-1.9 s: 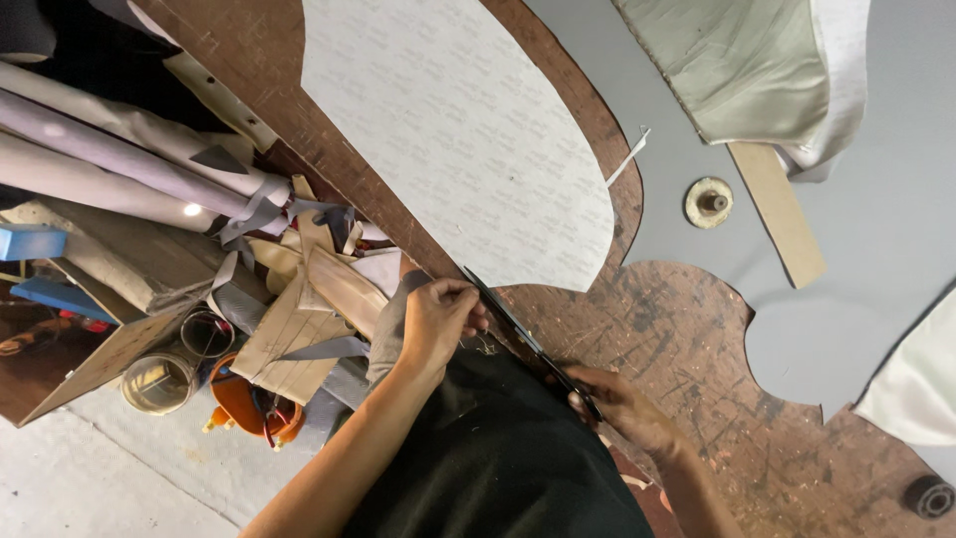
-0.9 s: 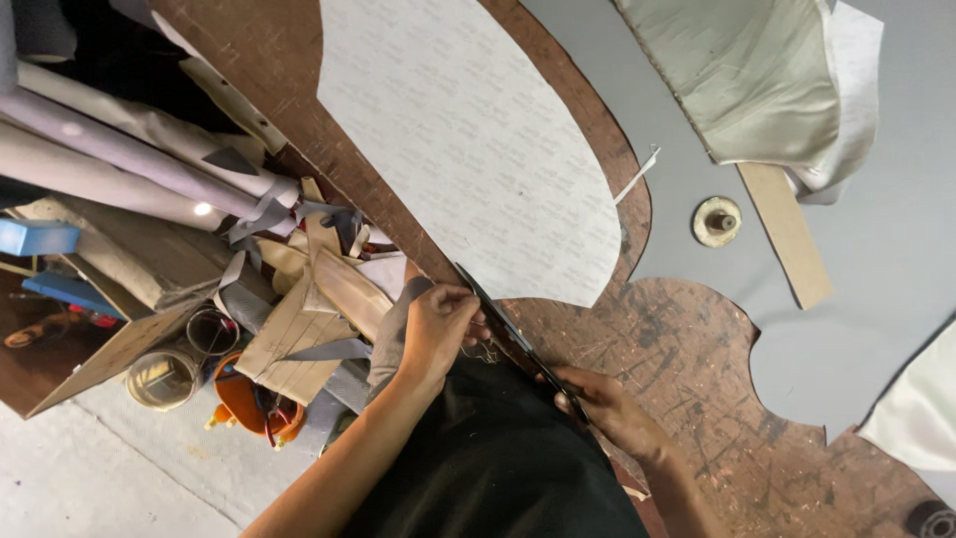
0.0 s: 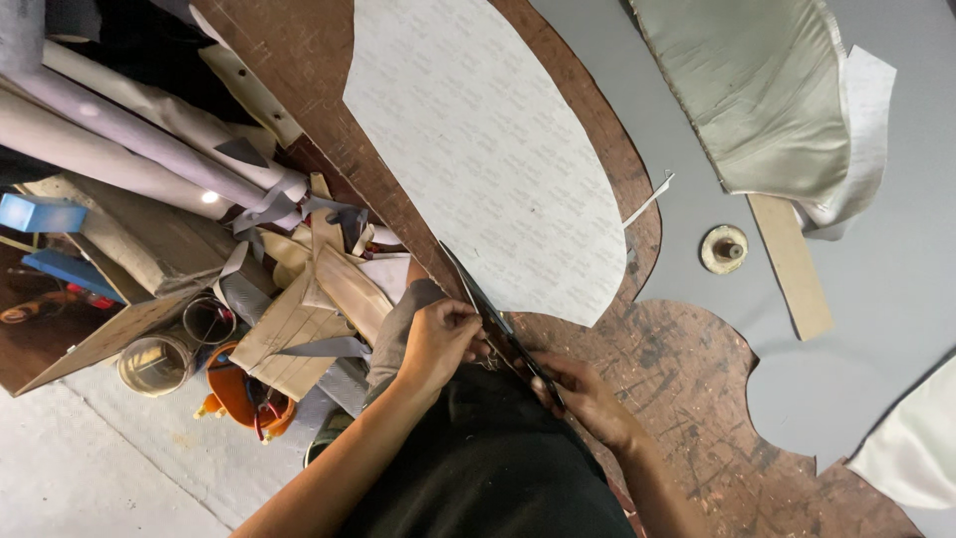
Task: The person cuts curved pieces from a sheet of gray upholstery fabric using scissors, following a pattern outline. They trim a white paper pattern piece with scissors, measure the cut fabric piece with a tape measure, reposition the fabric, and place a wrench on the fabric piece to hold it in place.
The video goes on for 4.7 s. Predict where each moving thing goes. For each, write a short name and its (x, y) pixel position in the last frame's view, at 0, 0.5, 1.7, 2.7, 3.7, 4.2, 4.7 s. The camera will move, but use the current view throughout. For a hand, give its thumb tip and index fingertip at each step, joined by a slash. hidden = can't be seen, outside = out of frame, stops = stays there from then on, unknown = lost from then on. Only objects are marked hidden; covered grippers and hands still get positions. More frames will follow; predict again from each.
black tailor scissors: (502, 326) (496, 332) (711, 354) (708, 362) stops
cut gray fabric panel with white backing: (485, 158) (485, 158) (492, 164) (483, 129) (627, 262) (820, 443) outside
left hand: (477, 317)/(478, 317) (458, 323)/(460, 322) (530, 317)/(550, 269) (384, 32)/outside unknown
right hand: (531, 382)/(520, 368) (530, 380)/(516, 369) (673, 397)/(705, 387) (554, 284)/(583, 295) (593, 298)/(606, 285) (794, 457)/(805, 446) outside

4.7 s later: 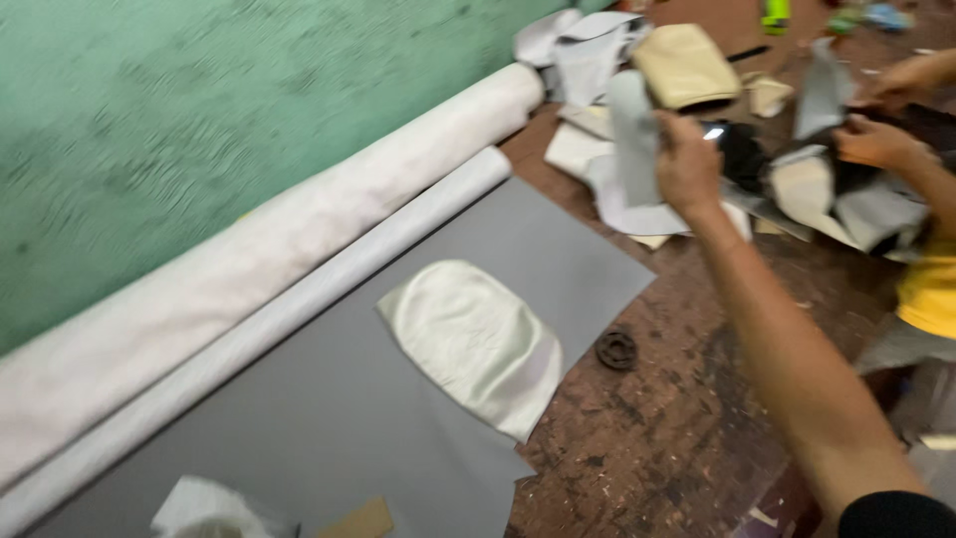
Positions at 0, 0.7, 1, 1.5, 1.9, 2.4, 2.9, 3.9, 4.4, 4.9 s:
cut gray fabric panel with white backing: (635, 138) (586, 198) (565, 225) stops
long worn silver pattern piece: (209, 529) (209, 529) outside outside outside outside outside outside hidden hidden
rounded pearly pattern piece: (472, 344) (472, 344) (472, 344) (472, 344) (472, 344) (472, 344) (472, 344) (472, 344) (472, 344) (347, 478)
long wooden straightedge: (356, 522) (356, 522) (356, 522) (356, 522) (356, 522) (356, 522) outside outside outside outside
brass disc weight: outside outside outside outside outside outside (393, 458) stops
right hand: (668, 139)/(653, 113) (484, 522)/(462, 500) (496, 533)/(479, 520) outside outside outside outside/(321, 517) (330, 529)/(321, 494) (426, 441)/(443, 395) unknown

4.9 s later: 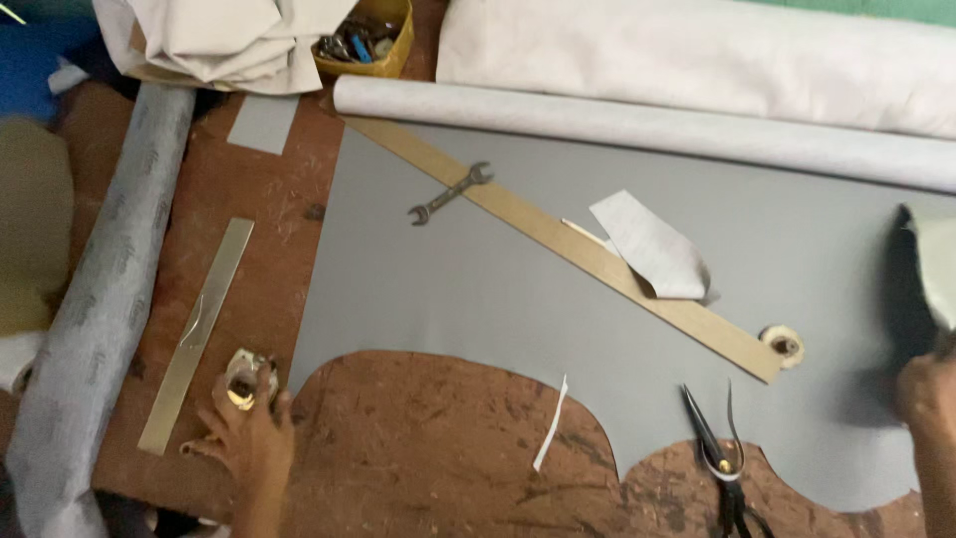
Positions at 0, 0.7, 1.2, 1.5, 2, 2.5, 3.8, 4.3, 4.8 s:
black tailor scissors: (723, 468) (723, 468) (723, 468) (723, 468) (739, 495) (828, 429) (813, 471) stops
rounded pearly pattern piece: (764, 326) (470, 302) (426, 283) (396, 274) (374, 373) stops
metal tape measure: (246, 383) (206, 377) stops
left hand: (295, 392)/(268, 360) (367, 337)/(335, 314) (340, 295)/(325, 264) (303, 292)/(296, 261) (439, 371)/(431, 352) unknown

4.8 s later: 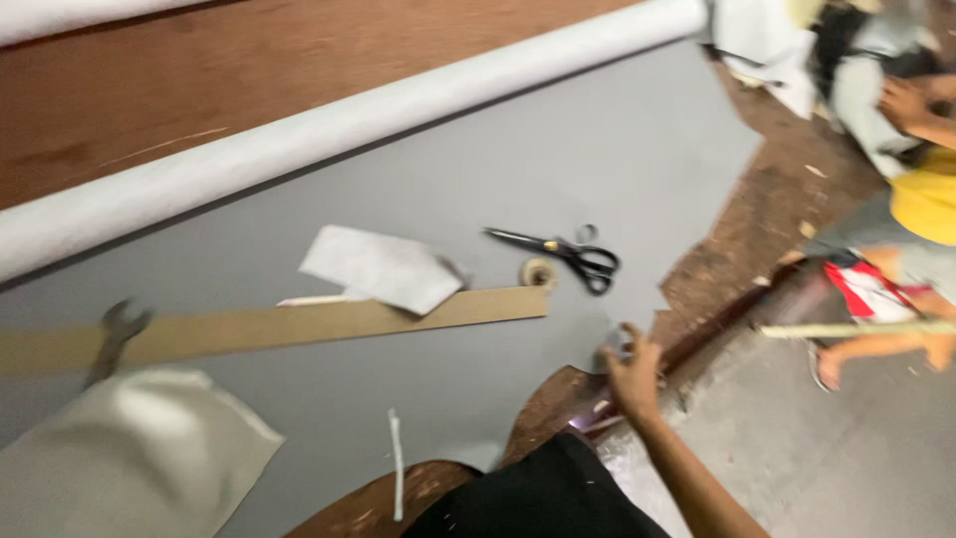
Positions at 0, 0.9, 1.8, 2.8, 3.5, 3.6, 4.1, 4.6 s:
dark round bearing weight: hidden hidden (861, 110) (833, 115) (739, 114) (718, 120) (786, 145) (786, 145)
left hand: (200, 463)/(151, 455) (581, 338)/(587, 317) (652, 257)/(627, 217) (717, 266)/(714, 248) (537, 350)/(507, 340) (548, 367)/(517, 359) (569, 470)/(552, 456) outside
right hand: (602, 345)/(624, 319) (701, 207)/(705, 196) (738, 154)/(774, 139) (752, 156)/(781, 130) (624, 170)/(627, 135) (612, 166)/(615, 131) (607, 186)/(612, 162) (422, 340)/(407, 324)

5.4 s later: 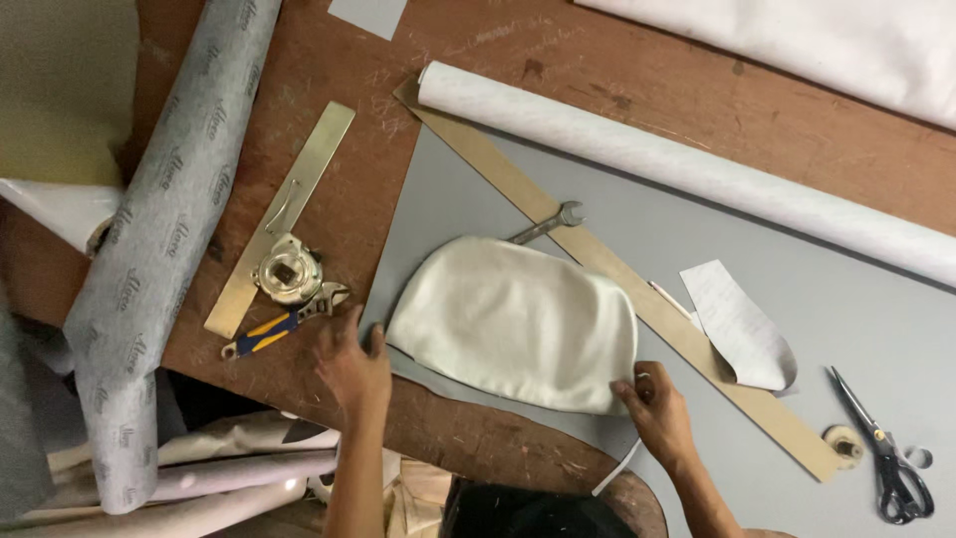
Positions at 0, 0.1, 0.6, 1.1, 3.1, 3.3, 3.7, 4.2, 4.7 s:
rounded pearly pattern piece: (514, 324) (513, 325) (515, 327) (507, 327) hidden (563, 305) (499, 336) stops
gray upholstery sheet on a roll: (717, 321) (715, 323) (701, 320) (721, 378) stops
left hand: (380, 330)/(356, 308) (377, 336)/(350, 317) (328, 384)/(325, 377) (403, 338)/(381, 310) unknown

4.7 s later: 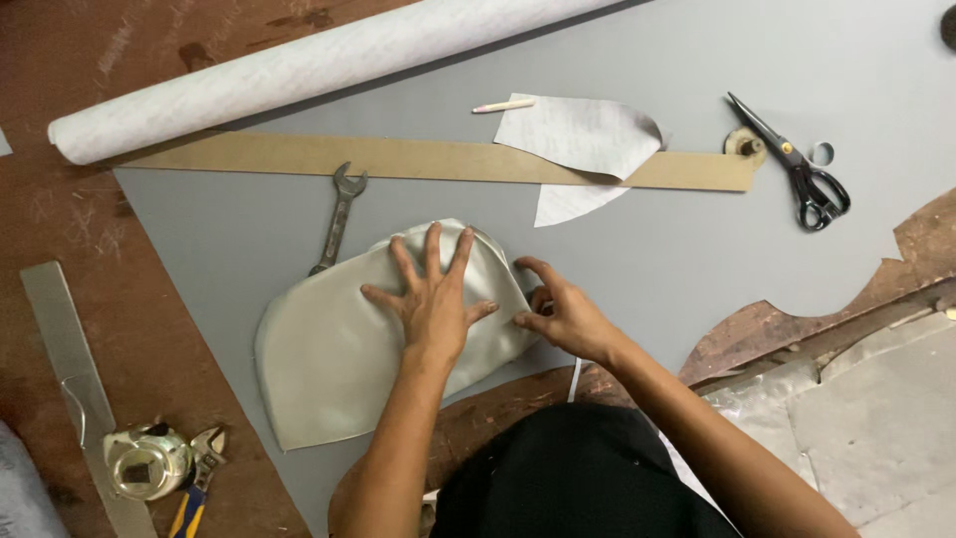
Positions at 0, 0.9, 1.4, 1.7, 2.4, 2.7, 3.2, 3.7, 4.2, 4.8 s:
brass disc weight: (745, 146) (745, 146) (745, 146) (745, 146) (745, 146) (750, 144) (798, 145) (538, 323) (525, 320) (526, 316)
left hand: (494, 312)/(469, 235) (518, 326)/(517, 272) (525, 333)/(524, 274) (530, 341)/(523, 273) (542, 346)/(527, 269) (541, 346)/(525, 271) (540, 345)/(526, 269) (530, 354)/(525, 268) (524, 368)/(525, 271) (515, 321)/(501, 261)
right hand: (517, 319)/(514, 266) (527, 305)/(537, 291) (538, 327)/(532, 289) (544, 333)/(536, 299) (626, 276)/(624, 243) (754, 155)/(752, 131) (802, 157)/(812, 141) (576, 323)/(555, 309) (541, 344)/(521, 318) (516, 269)/(500, 241)

